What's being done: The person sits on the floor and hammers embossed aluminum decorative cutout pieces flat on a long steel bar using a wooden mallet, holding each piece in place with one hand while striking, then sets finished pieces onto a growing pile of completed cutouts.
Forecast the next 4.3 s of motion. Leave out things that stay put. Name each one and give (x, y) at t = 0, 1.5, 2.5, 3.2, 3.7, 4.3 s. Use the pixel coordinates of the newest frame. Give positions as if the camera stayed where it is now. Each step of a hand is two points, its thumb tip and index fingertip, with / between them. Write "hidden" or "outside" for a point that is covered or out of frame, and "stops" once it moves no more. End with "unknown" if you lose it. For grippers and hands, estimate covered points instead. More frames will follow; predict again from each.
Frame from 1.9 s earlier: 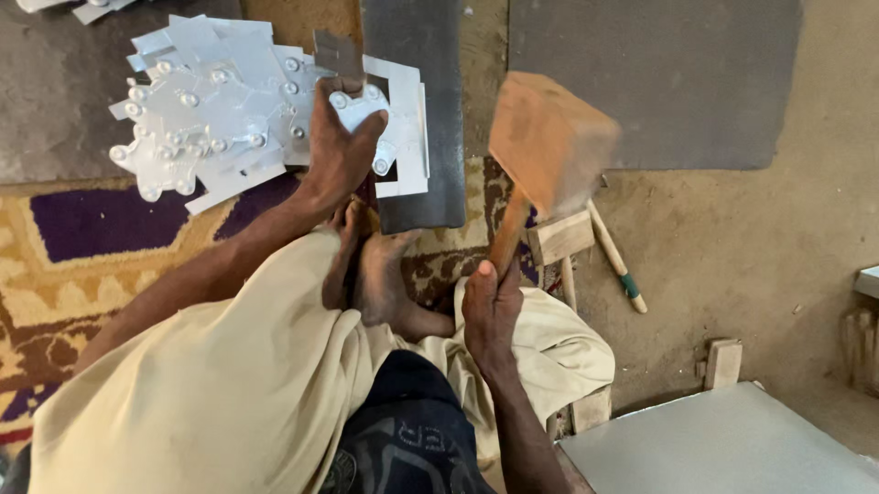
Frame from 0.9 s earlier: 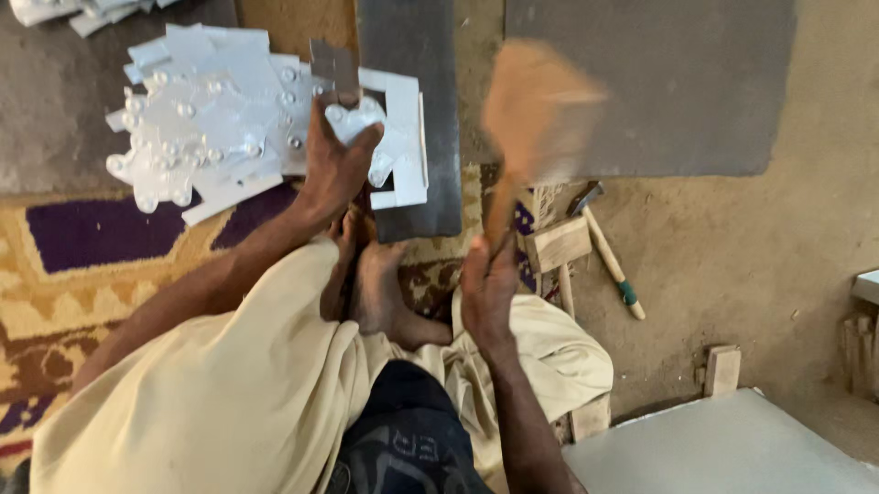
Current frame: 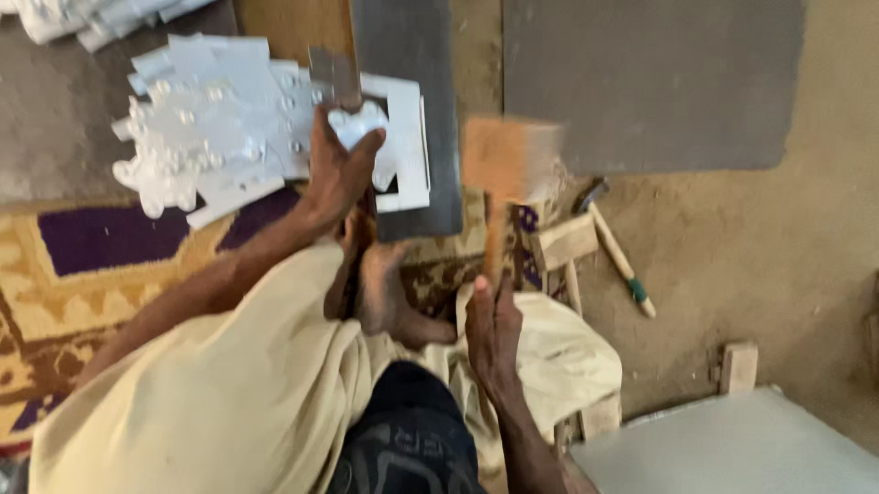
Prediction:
wooden mallet: (507, 174) (453, 193) (525, 177) (519, 116) (472, 92) (487, 201)
embossed aluminum cutout: (386, 141) (380, 137) (386, 131) (392, 133) (400, 133) (276, 51)
left hand: (376, 132)/(351, 103) (366, 130)/(337, 108) (388, 122)/(360, 96) (395, 118)/(353, 97) (406, 120)/(370, 80) (272, 33)/outside
right hand: (480, 277)/(483, 266) (454, 287)/(455, 284) (503, 275)/(478, 296) (482, 213)/(465, 239) (470, 213)/(461, 220) (472, 276)/(466, 300)

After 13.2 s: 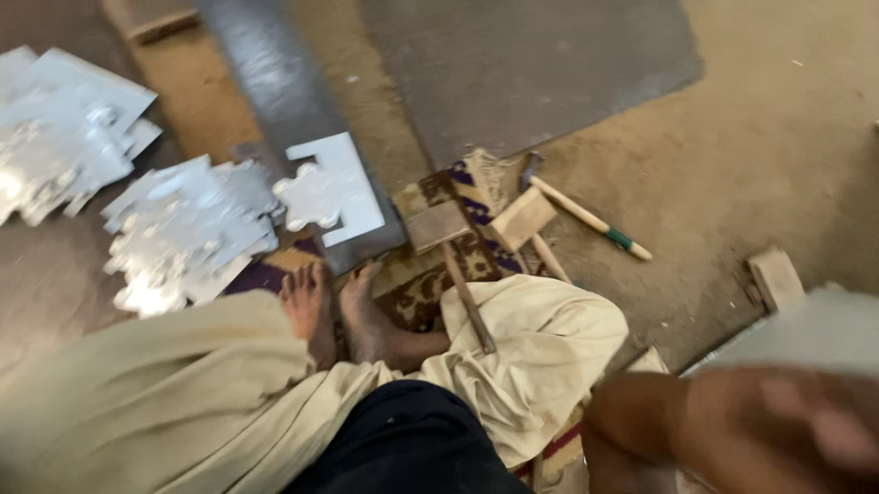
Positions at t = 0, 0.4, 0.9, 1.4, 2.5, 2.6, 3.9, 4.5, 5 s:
wooden mallet: (442, 240) (442, 240) (452, 224) (481, 190) (368, 152) (395, 141) (363, 113) (439, 115) (382, 172)
embossed aluminum cutout: (331, 191) (331, 191) (334, 189) (330, 171) (325, 171) (328, 171) stops
left hand: (460, 271)/(443, 252) (274, 159)/(220, 138) (306, 189)/(304, 196) (320, 161)/(304, 167) (318, 159)/(294, 151) (318, 160)/(296, 150) (322, 170)/(301, 160) stops
right hand: (820, 465)/(876, 426) (478, 275)/(495, 255) (465, 287)/(470, 303) (416, 186)/(421, 213) (438, 231)/(441, 253) (450, 245)/(451, 269) (423, 212)/(435, 212) (453, 246)/(454, 260) (449, 267)/(453, 277)

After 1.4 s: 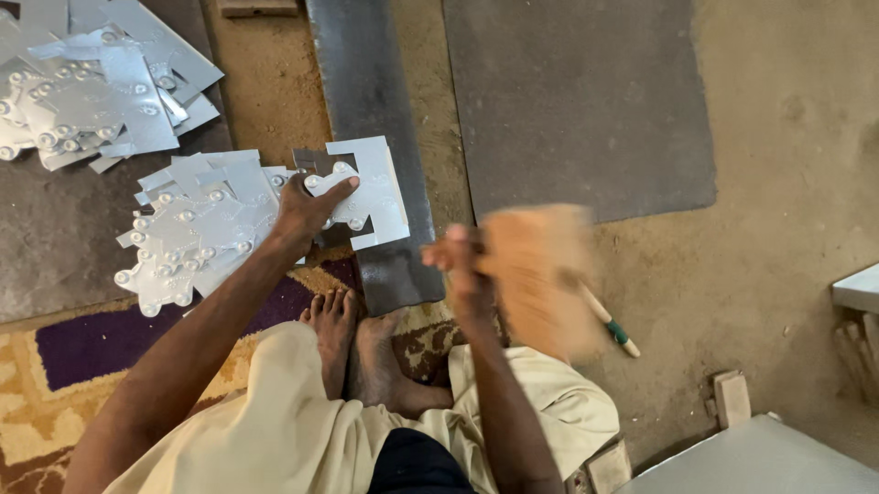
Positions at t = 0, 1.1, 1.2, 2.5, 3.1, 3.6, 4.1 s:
wooden mallet: (536, 274) (426, 197) (454, 194) (432, 160) (507, 187) (431, 219) (492, 191)
right hand: (456, 239)/(449, 263) (457, 283)/(450, 302) (464, 299)/(455, 320) (450, 262)/(454, 260) (469, 302)/(461, 312) (456, 320)/(454, 329) (468, 299)/(459, 309)

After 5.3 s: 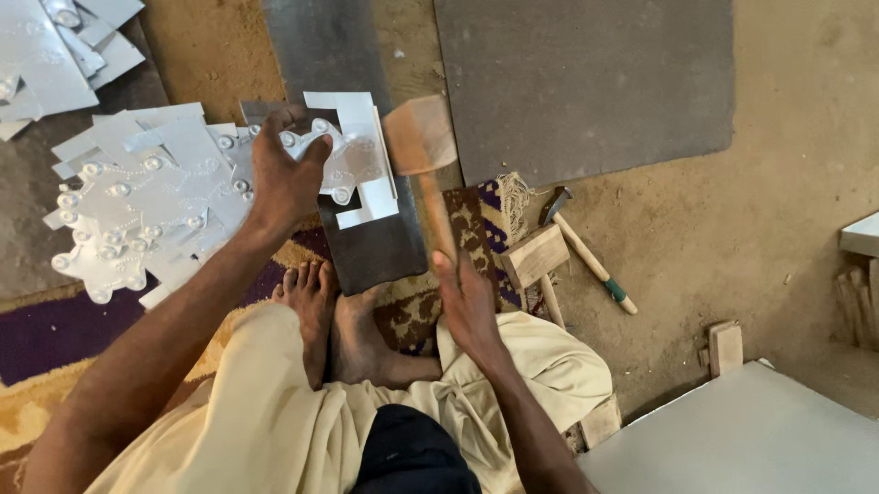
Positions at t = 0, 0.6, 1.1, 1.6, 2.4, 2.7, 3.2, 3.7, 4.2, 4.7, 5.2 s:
wooden mallet: (423, 151) (430, 181) (481, 126) (456, 182) (568, 149) (525, 82) (673, 109) (400, 128) (459, 165) (444, 196) (439, 199)
embossed aluminum cutout: (349, 156) (352, 164) (354, 173) (344, 169) (348, 164) (353, 164) (358, 161) (350, 162) (354, 160) (61, 37) (31, 29)
left hand: (323, 138)/(302, 114) (329, 147)/(306, 123) (331, 154)/(308, 129) (322, 156)/(266, 138) (346, 156)/(307, 139) (351, 158)/(312, 135) (352, 153)/(314, 128) (350, 150)/(302, 132) (353, 147)/(321, 131) (106, 44)/outside (277, 199)/(233, 131)
right hand: (446, 260)/(442, 269) (452, 283)/(453, 277) (452, 245)/(447, 256) (460, 273)/(452, 295) (472, 246)/(453, 272) (471, 232)/(453, 256) (516, 216)/(487, 232) (440, 226)/(438, 246) (454, 274)/(451, 290) (449, 288)/(446, 302) (448, 289)/(445, 296)

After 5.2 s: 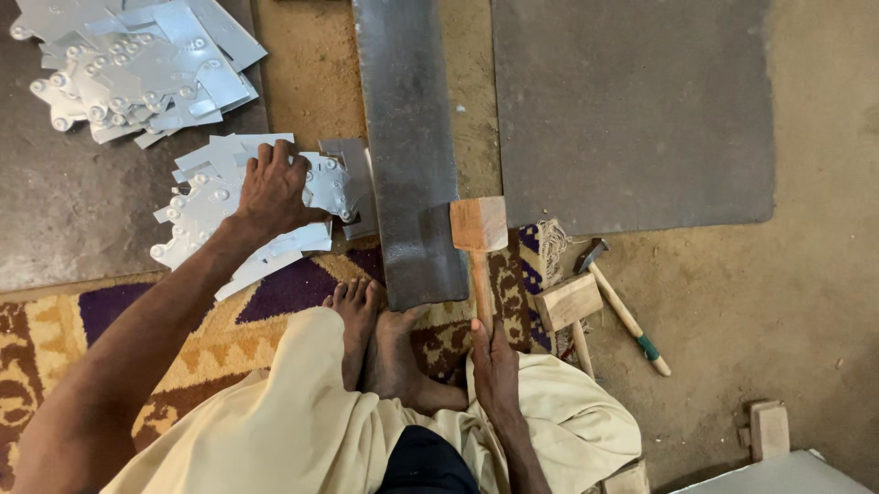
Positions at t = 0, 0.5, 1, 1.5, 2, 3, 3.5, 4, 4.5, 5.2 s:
wooden mallet: (478, 239) (476, 239) (479, 236) (468, 158) (467, 206) (451, 172) (502, 169) (465, 214) (547, 231) (453, 173)
embossed aluminum cutout: (247, 192) (248, 116) (368, 188) (386, 188) (388, 188) (392, 194) (390, 195) (388, 193) (389, 196) (396, 197)
left hand: (332, 222)/(306, 159) (211, 107)/(207, 95) (357, 175)/(336, 169) (381, 171)/(356, 154) (380, 175)/(359, 151) (384, 185)/(364, 161) stops
right hand: (478, 326)/(473, 333) (472, 324)/(473, 333) (472, 319)/(470, 336) (468, 264)/(464, 271) (472, 310)/(472, 317) (463, 278)/(465, 283) (470, 286)/(471, 291) (473, 319)/(476, 323) (481, 325)/(485, 322) (467, 281)/(472, 286)

